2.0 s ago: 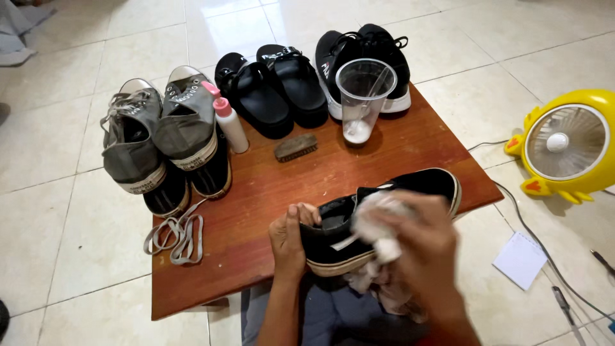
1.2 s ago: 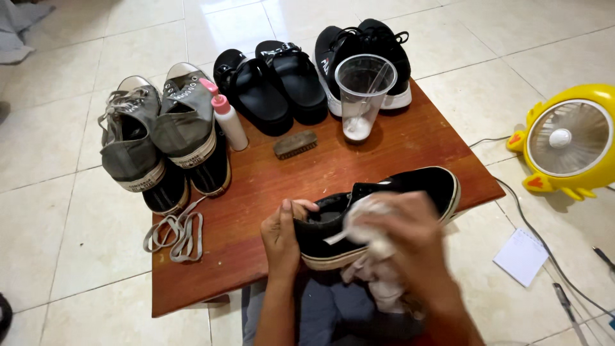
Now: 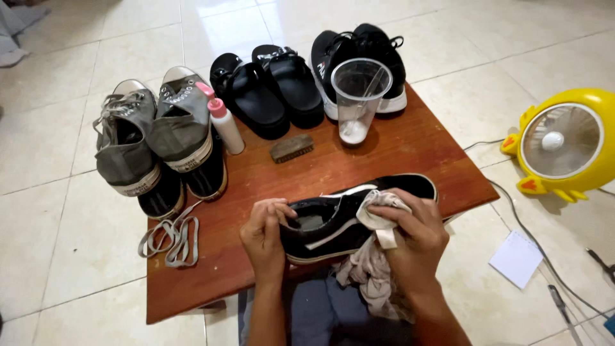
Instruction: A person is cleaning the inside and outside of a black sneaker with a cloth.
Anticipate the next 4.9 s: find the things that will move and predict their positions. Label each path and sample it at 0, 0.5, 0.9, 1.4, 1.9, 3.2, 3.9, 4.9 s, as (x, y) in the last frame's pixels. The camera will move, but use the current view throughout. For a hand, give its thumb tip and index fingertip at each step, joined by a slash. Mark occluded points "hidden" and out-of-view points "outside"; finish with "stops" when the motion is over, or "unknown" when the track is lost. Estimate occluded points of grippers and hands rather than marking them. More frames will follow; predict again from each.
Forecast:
black sneaker with white side stripe: (354, 218) (354, 218) (357, 215) (359, 213) (362, 207) (352, 215) (355, 214) (357, 213)
stained off-white cloth: (377, 255) (377, 255) (331, 256) (320, 257) (351, 236) (388, 260) (406, 256) (392, 244)
left hand: (268, 203)/(288, 217) (266, 205)/(286, 222) (289, 216)/(292, 233) (281, 212)/(290, 233) (280, 211)/(290, 232) (345, 246)/(333, 228) (352, 257)/(332, 244) (344, 204)/(340, 227)
right hand: (370, 217)/(368, 209) (371, 222)/(368, 213) (321, 260)/(314, 248) (327, 256)/(310, 246) (357, 227)/(350, 215) (386, 216)/(387, 208) (424, 194)/(425, 178) (401, 213)/(413, 186)

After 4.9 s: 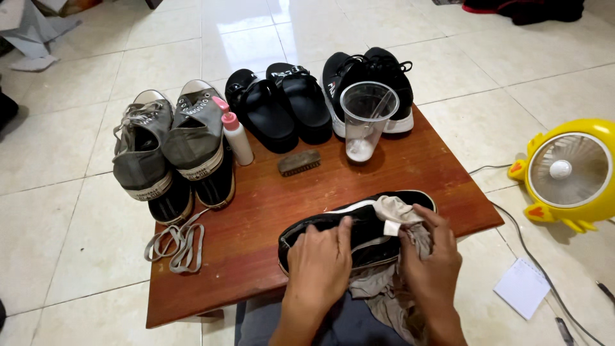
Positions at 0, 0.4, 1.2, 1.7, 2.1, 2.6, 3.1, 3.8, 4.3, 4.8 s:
stained off-white cloth: (394, 264) (396, 263) (354, 234) (372, 245) (400, 271) (410, 267) (407, 272) (420, 266) (411, 272) (407, 247)
left hand: (348, 221)/(343, 244) (365, 225)/(368, 195) (361, 230)/(365, 241) (347, 224)/(343, 251) (346, 225)/(336, 252) (346, 227)/(336, 255) (347, 227)/(337, 254) (348, 227)/(338, 255) (343, 223)/(333, 252) (344, 223)/(333, 250)
right hand: (404, 233)/(417, 207) (402, 232)/(413, 208) (379, 236)/(369, 219) (386, 233)/(377, 215) (428, 217)/(417, 200) (440, 210)/(427, 189) (427, 208)/(413, 190) (449, 184)/(431, 163) (431, 241)/(436, 218) (413, 246)/(412, 217)

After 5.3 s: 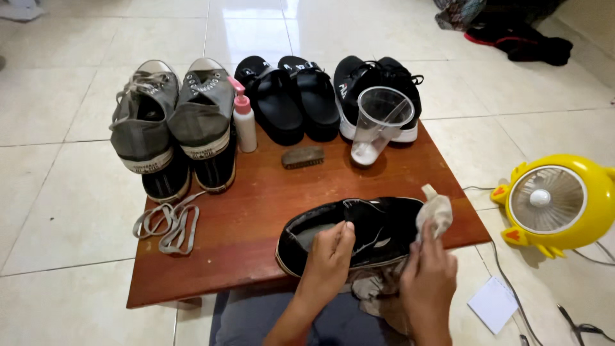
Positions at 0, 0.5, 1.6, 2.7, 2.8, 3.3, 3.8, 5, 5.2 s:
stained off-white cloth: (408, 255) (407, 242) (380, 236) (374, 241) (367, 236) (359, 238) (365, 237) (395, 277) (397, 278)
left hand: (351, 224)/(338, 251) (349, 223)/(338, 251) (349, 222)/(341, 248) (345, 221)/(338, 244) (345, 220)/(339, 243) (343, 220)/(342, 239) (342, 218)/(342, 240) (379, 244)/(377, 214) (370, 249)/(383, 224)
right hand: (414, 247)/(427, 221) (407, 246)/(410, 214) (374, 255)/(373, 231) (385, 237)/(374, 222) (376, 238)/(360, 229) (368, 235)/(358, 224) (374, 234)/(369, 205) (424, 208)/(426, 205) (420, 201)/(425, 201)

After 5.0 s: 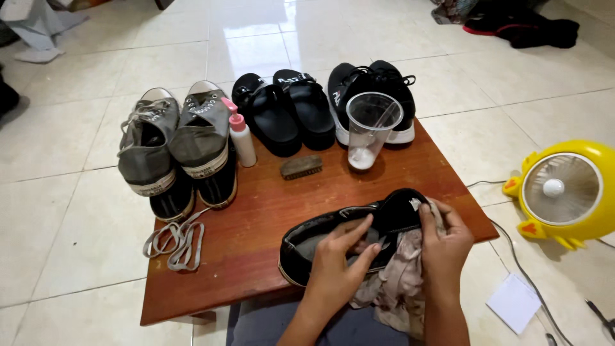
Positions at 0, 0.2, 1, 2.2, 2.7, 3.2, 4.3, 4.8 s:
black sneaker with white side stripe: (360, 234) (362, 231) (334, 226) (323, 225) (319, 228) (321, 225) (315, 229) (315, 228)
stained off-white cloth: (400, 277) (402, 278) (376, 270) (381, 277) (398, 240) (389, 254) (361, 256) (380, 258)
left hand: (377, 245)/(374, 215) (369, 250)/(381, 224) (362, 243)/(345, 203) (358, 235)/(362, 230) (355, 237)/(358, 237) (350, 236)/(362, 233) (348, 238)/(358, 232) (346, 241)/(357, 237)
right hand: (423, 206)/(425, 202) (419, 199)/(425, 198) (387, 206)/(379, 212) (368, 188)/(374, 196) (402, 237)/(436, 203) (409, 218)/(399, 197) (369, 223)/(352, 214) (396, 222)/(378, 207)

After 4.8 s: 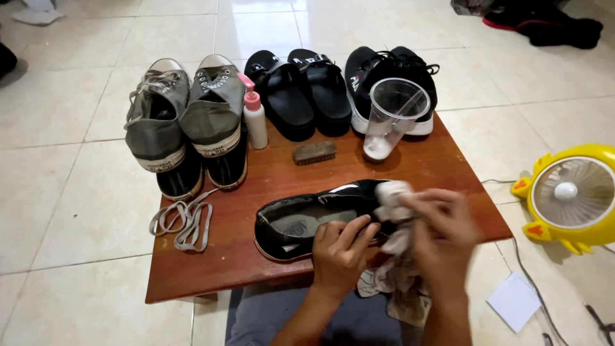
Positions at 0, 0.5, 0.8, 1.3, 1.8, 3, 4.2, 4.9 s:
stained off-white cloth: (399, 250) (384, 251) (385, 257) (388, 252) (411, 254) (361, 257) (412, 254) (385, 261)
left hand: (364, 231)/(375, 227) (366, 233)/(377, 222) (374, 235)/(378, 222) (366, 231)/(375, 227) (367, 231)/(378, 226) (317, 261)/(336, 248) (309, 251)/(274, 243) (312, 247)/(291, 225)
right hand: (417, 214)/(400, 198) (374, 217)/(373, 206) (378, 218)/(384, 213) (386, 218)/(395, 195) (420, 211)/(426, 194) (347, 229)/(345, 219) (458, 208)/(458, 200) (393, 212)/(387, 217)

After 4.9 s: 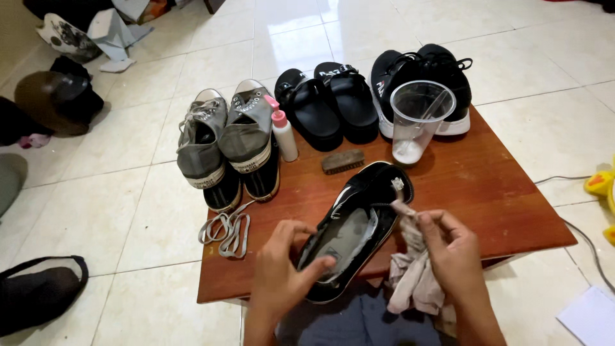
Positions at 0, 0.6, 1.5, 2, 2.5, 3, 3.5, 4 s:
stained off-white cloth: (415, 269) (402, 261) (412, 220) (406, 191) (455, 190) (420, 177) (445, 174) (457, 190)
left hand: (331, 254)/(314, 234) (325, 220)/(322, 241) (383, 245)/(397, 221) (351, 198)/(347, 179) (378, 221)/(389, 209) (344, 244)/(343, 249) (344, 254)/(346, 257) (357, 248)/(352, 254)
right hand: (421, 218)/(416, 224) (385, 241)/(390, 229) (433, 179)/(424, 177) (420, 252)/(414, 215) (457, 202)/(475, 156) (402, 230)/(403, 192) (455, 210)/(437, 186) (385, 237)/(397, 252)

